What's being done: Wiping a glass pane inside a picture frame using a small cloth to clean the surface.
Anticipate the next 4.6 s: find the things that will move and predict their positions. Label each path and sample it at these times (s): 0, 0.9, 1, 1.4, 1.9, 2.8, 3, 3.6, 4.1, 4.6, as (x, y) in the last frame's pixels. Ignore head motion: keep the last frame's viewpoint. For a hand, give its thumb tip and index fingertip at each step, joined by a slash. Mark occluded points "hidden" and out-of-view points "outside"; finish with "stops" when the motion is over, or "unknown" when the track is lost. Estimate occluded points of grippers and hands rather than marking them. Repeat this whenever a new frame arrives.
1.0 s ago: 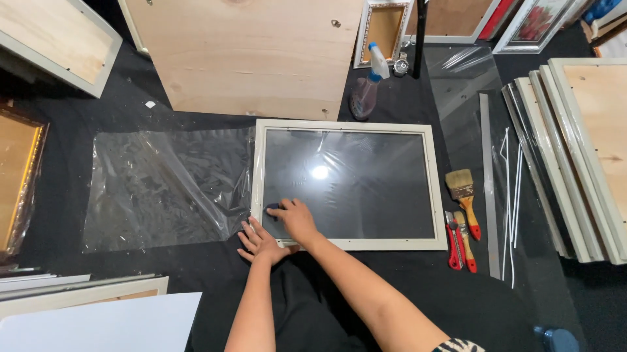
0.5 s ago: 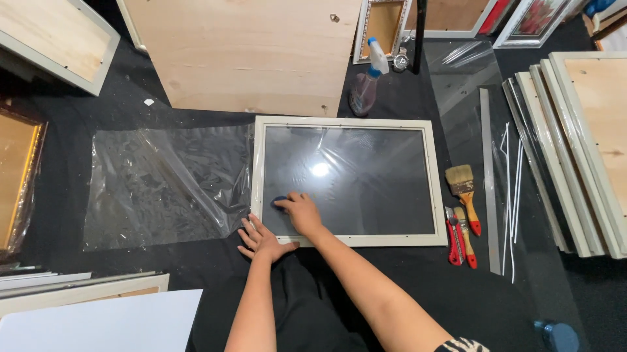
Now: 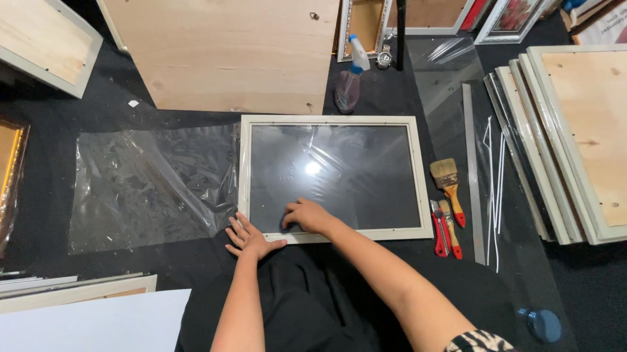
small dark blue cloth: (289, 219) (376, 212) (351, 215) (410, 212) (405, 210) (402, 208) (411, 210) (413, 213) (402, 205) (328, 179)
left hand: (288, 243)/(237, 214) (287, 244)/(236, 214) (285, 244)/(237, 214) (286, 245)/(236, 214) (286, 245)/(236, 214) (279, 243)/(228, 222) (278, 244)/(228, 227) (275, 243)/(230, 232) (245, 226)/(223, 227) (236, 220)/(234, 225)
right hand: (291, 220)/(287, 228) (384, 213)/(376, 213) (357, 218)/(348, 220) (417, 213)/(409, 213) (413, 216)/(407, 209) (407, 216)/(401, 206) (414, 211)/(414, 201) (416, 209)/(419, 199) (407, 206)/(406, 197) (329, 188)/(328, 176)

